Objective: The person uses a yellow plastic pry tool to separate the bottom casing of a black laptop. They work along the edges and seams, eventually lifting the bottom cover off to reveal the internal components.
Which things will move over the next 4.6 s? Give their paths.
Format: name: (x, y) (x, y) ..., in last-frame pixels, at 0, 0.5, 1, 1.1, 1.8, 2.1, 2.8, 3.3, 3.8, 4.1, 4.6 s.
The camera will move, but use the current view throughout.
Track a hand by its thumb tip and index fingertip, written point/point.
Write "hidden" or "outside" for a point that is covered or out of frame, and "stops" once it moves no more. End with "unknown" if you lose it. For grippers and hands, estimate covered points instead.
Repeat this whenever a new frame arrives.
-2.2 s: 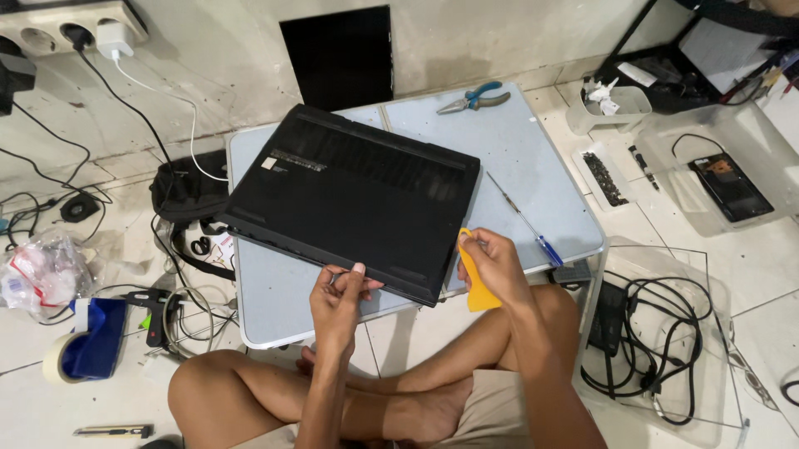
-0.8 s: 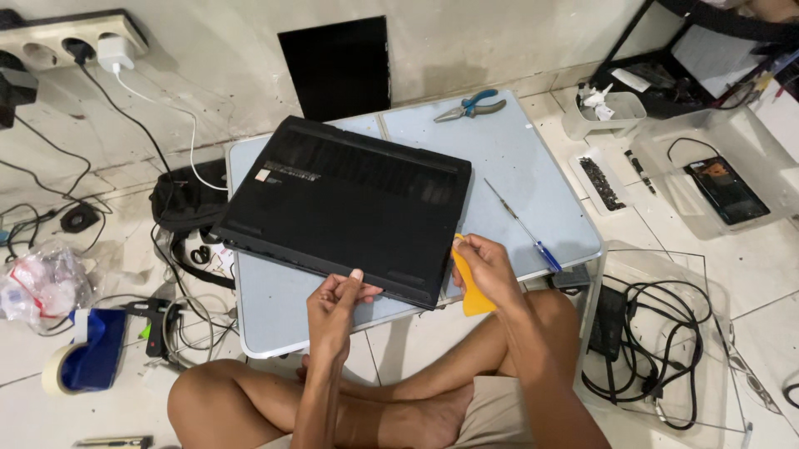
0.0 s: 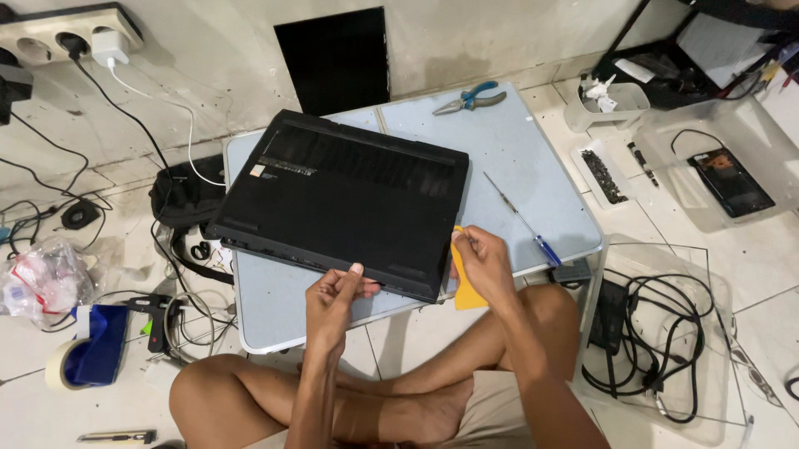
black laptop: (342, 203) (343, 202) (343, 202) (344, 202) (347, 203) (348, 205) (350, 205) (355, 203) (343, 140) (331, 141) (327, 161)
black laptop bottom cover: (342, 203) (343, 202) (343, 202) (344, 202) (347, 203) (348, 205) (350, 205) (355, 203) (343, 147) (332, 151) (330, 190)
yellow plastic pry tool: (463, 271) (488, 224) (479, 195) (481, 197) (483, 196) (478, 195) (474, 206) (472, 193) (483, 101) (487, 116) (506, 167)
left hand: (360, 267)/(365, 277) (359, 266)/(362, 279) (359, 270)/(363, 280) (360, 271)/(363, 280) (348, 259)/(364, 281) (347, 257)/(364, 283) (231, 181)/(232, 184) (254, 158)/(250, 171) (203, 136)/(227, 169) (192, 169)/(206, 169) (168, 189)/(156, 179)
right hand: (455, 235)/(449, 252) (493, 191)/(483, 199) (471, 155)/(461, 151) (472, 158)/(461, 154) (474, 155)/(465, 158) (462, 161)/(462, 174) (467, 165)/(463, 180) (468, 160)/(464, 170) (464, 53)/(465, 52) (476, 74)/(473, 61) (492, 140)/(495, 112)

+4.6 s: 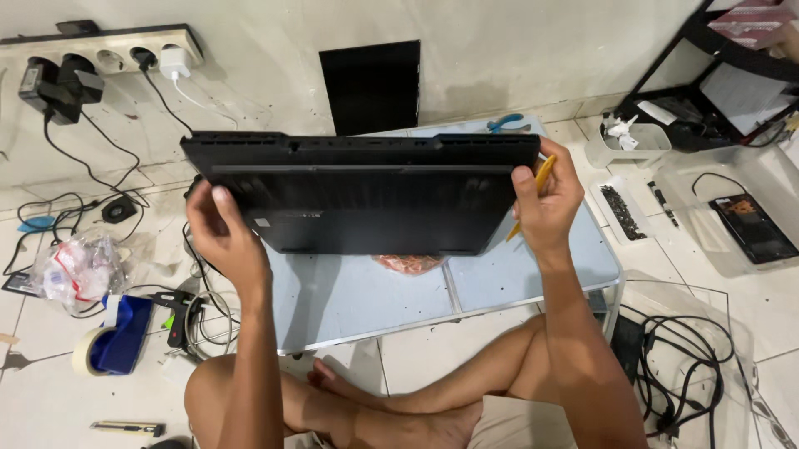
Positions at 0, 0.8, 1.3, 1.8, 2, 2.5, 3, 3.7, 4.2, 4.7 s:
black laptop bottom cover: (366, 202) (374, 205) (370, 208) (361, 209) (360, 206) (362, 208) (361, 215) (364, 218) (364, 219) (367, 210)
yellow plastic pry tool: (533, 193) (532, 195) (532, 200) (531, 203) (540, 198) (557, 122) (581, 70) (590, 77) (578, 78) (574, 91)
left hand: (220, 189)/(210, 180) (272, 156)/(253, 138) (361, 167)/(305, 145) (491, 175)/(421, 148) (491, 170)/(421, 148) (491, 179)/(421, 156) (495, 180)/(421, 155) (498, 181)/(419, 154) (499, 184)/(419, 162) (498, 180)/(423, 154)
right hand: (521, 166)/(526, 141) (526, 168)/(530, 145) (523, 171)/(532, 154) (521, 176)/(528, 154) (526, 170)/(527, 146) (562, 92)/(561, 99) (591, 53)/(572, 76) (571, 102)/(550, 120) (561, 109)/(540, 132) (541, 146)/(536, 150)

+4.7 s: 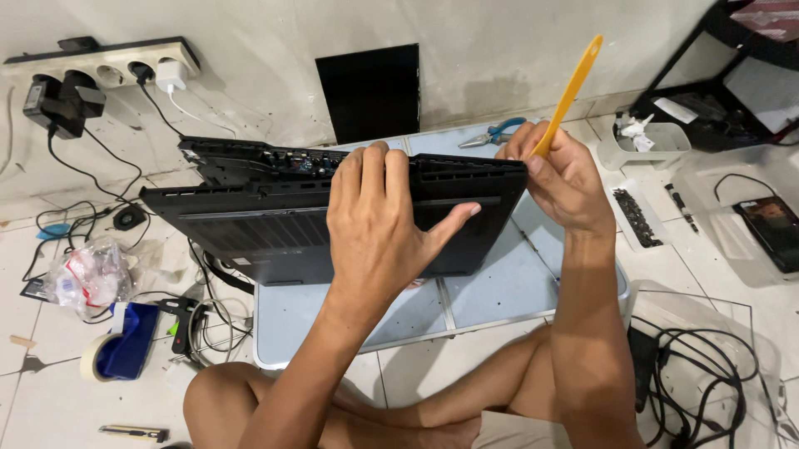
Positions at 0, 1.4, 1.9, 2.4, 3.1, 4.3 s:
black laptop: (350, 178) (350, 186) (358, 179) (382, 159) (369, 163) (402, 179)
black laptop bottom cover: (342, 231) (345, 249) (356, 256) (366, 242) (357, 257) (311, 369)
yellow plastic pry tool: (566, 100) (566, 97) (566, 102) (571, 110) (402, 84) (419, 59)
left hand: (479, 199)/(401, 171) (489, 203)/(405, 179) (500, 223)/(421, 175) (493, 214)/(421, 169) (494, 219)/(416, 184) (340, 438)/(337, 439)
right hand: (531, 159)/(527, 162) (532, 149)/(530, 158) (530, 163)/(529, 158) (536, 147)/(528, 152) (391, 120)/(426, 129) (425, 119)/(431, 95)

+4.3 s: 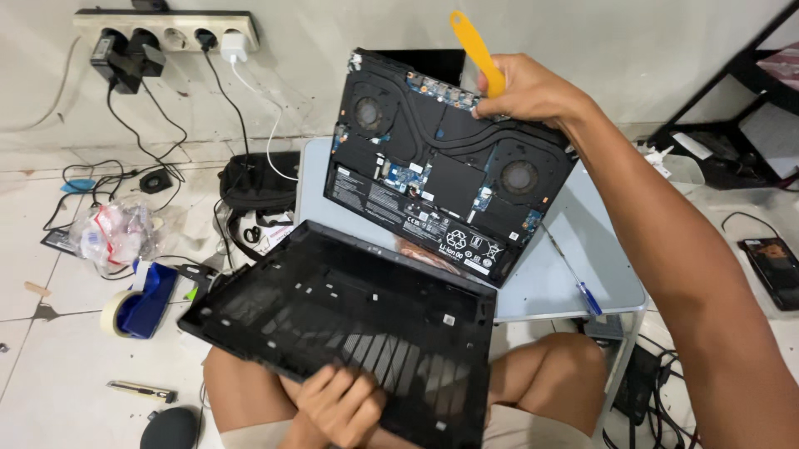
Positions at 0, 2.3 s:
black laptop: (446, 168) (412, 238)
yellow plastic pry tool: (481, 57) (416, 139)
right hand: (476, 114)/(486, 92) (421, 151)/(429, 163)

